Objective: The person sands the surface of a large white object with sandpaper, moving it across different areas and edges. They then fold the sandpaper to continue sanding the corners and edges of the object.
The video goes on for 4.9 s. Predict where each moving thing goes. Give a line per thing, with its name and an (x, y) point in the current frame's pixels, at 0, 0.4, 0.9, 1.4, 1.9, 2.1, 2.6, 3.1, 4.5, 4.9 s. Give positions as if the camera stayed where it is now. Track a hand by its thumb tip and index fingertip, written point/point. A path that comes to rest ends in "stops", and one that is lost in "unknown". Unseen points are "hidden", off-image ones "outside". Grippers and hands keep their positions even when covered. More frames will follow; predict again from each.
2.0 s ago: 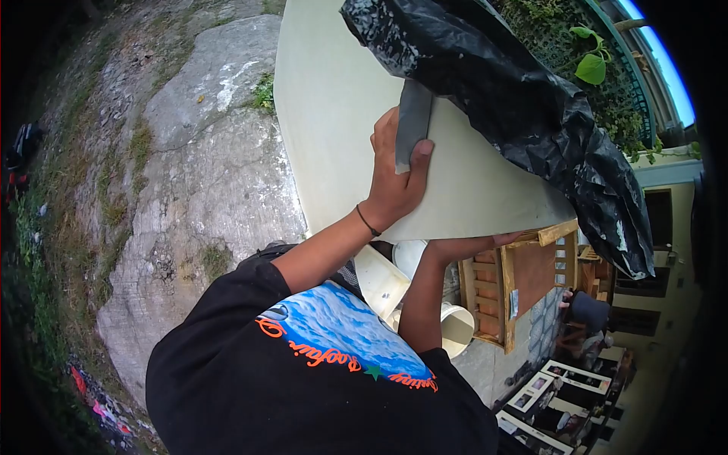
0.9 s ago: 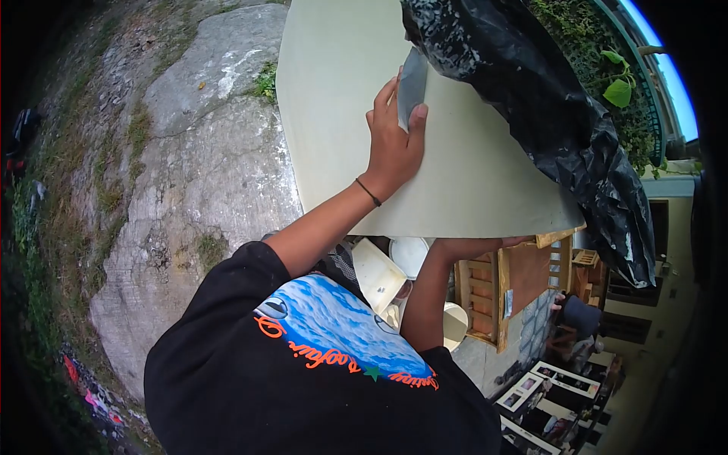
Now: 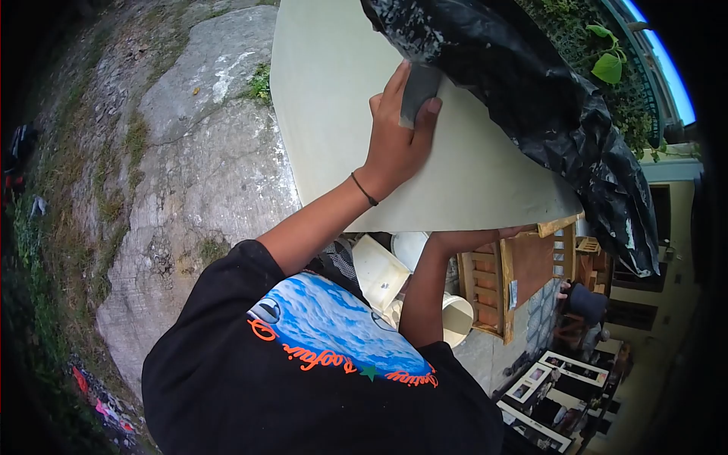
folded gray sandpaper: (420, 91) (372, 92) (356, 117) (347, 117) (364, 130) (361, 116) (396, 67) (382, 93) (350, 177) (361, 167)
left hand: (435, 114)/(433, 91) (392, 115)/(378, 101) (374, 139)/(361, 129) (366, 134)/(347, 126) (378, 149)/(373, 147) (377, 136)/(366, 128) (421, 73)/(411, 77) (403, 124)/(390, 111) (363, 186)/(362, 178) (371, 177)/(359, 153)
right hand: (478, 190)/(523, 216) (481, 192)/(522, 214) (482, 191)/(521, 224) (479, 188)/(525, 217) (472, 184)/(522, 218) (484, 193)/(525, 214) (501, 214)/(518, 207) (499, 217)/(519, 206) (495, 226)/(523, 204) (490, 217)/(522, 212)

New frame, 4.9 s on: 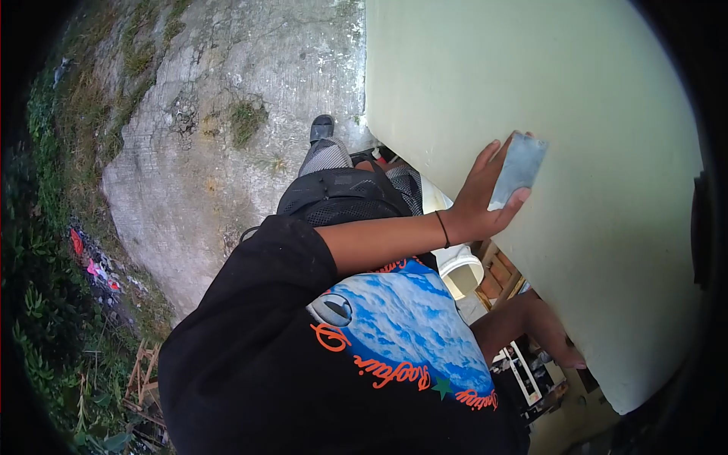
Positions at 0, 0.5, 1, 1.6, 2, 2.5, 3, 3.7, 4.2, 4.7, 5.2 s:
folded gray sandpaper: (519, 168) (579, 251) (624, 181) (602, 324) (592, 257) (619, 203) (579, 223) (588, 225) (564, 171) (579, 206) (582, 218)
left hand: (526, 193)/(522, 144) (580, 274)/(604, 239) (623, 236)/(618, 200) (599, 340)/(629, 299) (587, 294)/(599, 252) (640, 223)/(609, 220) (587, 262)/(579, 227) (584, 264)/(567, 236) (572, 215)/(550, 187) (583, 253)/(570, 210) (582, 260)/(576, 227)
right hand: (594, 345)/(607, 336) (586, 357)/(610, 319) (578, 348)/(604, 345) (573, 348)/(600, 336) (569, 342)/(597, 331) unknown

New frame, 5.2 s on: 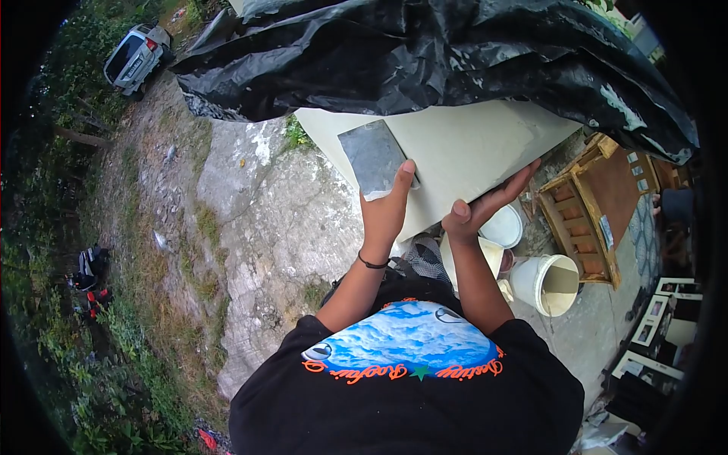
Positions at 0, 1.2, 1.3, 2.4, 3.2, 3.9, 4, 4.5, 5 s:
folded gray sandpaper: (375, 157) (347, 128) (369, 144) (350, 146) (345, 137) (363, 143) (343, 138) (350, 145) (377, 164)
left hand: (411, 164)/(402, 159) (377, 131)/(386, 146) (397, 149)/(395, 146) (370, 149)/(380, 157) (367, 134)/(378, 146) (389, 145)/(389, 141) (362, 135)/(388, 159) (371, 146)/(387, 167) (395, 171)/(390, 161)

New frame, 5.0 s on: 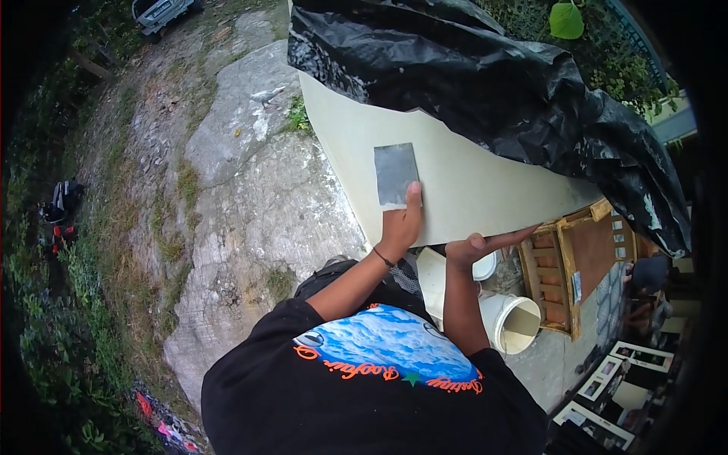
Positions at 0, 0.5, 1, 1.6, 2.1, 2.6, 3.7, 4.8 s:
folded gray sandpaper: (396, 174) (403, 184) (394, 193) (366, 128) (345, 118) (337, 91) (337, 79) (407, 134)
left hand: (413, 186)/(407, 174) (424, 199)/(415, 184) (415, 204)/(414, 204) (385, 138)/(387, 153) (363, 121)/(373, 137) (350, 95)/(362, 111) (356, 87)/(365, 100) (419, 148)/(405, 109)
right hand: (479, 246)/(540, 216) (479, 247)/(539, 216) (480, 246)/(543, 217) (477, 245)/(543, 217) (476, 245)/(531, 213) (489, 250)/(498, 218) (489, 243)/(506, 200) (489, 244)/(525, 216)

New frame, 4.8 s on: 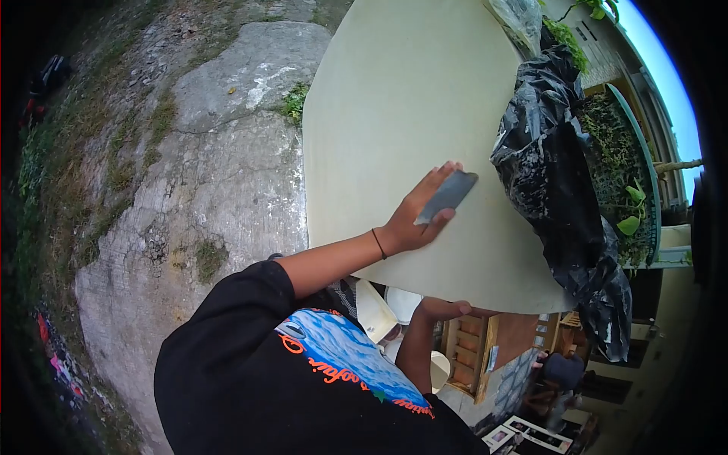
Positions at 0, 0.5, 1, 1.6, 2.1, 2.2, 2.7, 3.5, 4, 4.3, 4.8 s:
folded gray sandpaper: (448, 196) (448, 139) (478, 241) (456, 273) (472, 204) (494, 260) (483, 285) (458, 261) (432, 256) (412, 226) (396, 243)
left hand: (454, 213)/(455, 174) (461, 173)/(456, 147) (483, 250)/(500, 223) (456, 286)/(478, 263) (489, 233)/(492, 214) (503, 272)/(516, 247) (486, 292)/(508, 271) (465, 269)/(469, 225) (447, 262)/(444, 220) (420, 235)/(414, 236) (405, 258)/(404, 264)
right hand: (467, 308)/(496, 293) (467, 312)/(509, 301) (468, 312)/(515, 301) (479, 312)/(514, 299) (478, 305)/(512, 298) (479, 308)/(513, 299) (481, 309)/(513, 298) (476, 303)/(510, 293) stops

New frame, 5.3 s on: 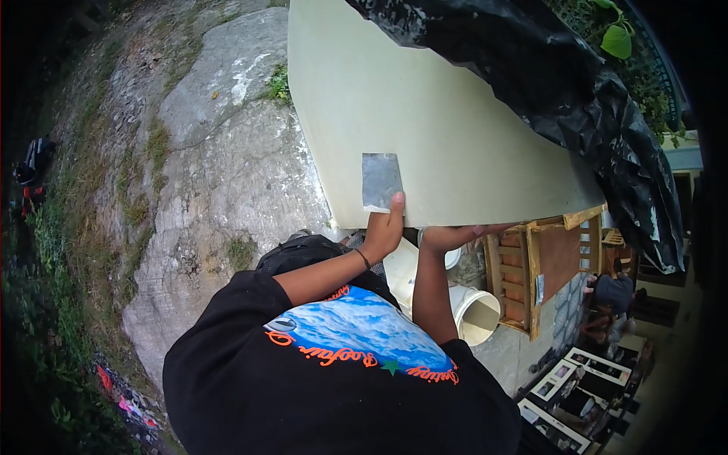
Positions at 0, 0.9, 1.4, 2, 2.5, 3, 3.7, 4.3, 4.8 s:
folded gray sandpaper: (381, 181) (394, 137) (371, 105) (345, 98) (335, 86) (429, 140) (373, 123) (434, 144) (448, 177)
left hand: (399, 197)/(401, 195) (411, 151)/(413, 148) (390, 121)/(394, 117) (367, 108)/(373, 118) (352, 90)/(360, 103) (443, 149)/(434, 107) (396, 142)/(397, 147) (446, 166)/(439, 138) (458, 191)/(460, 146)

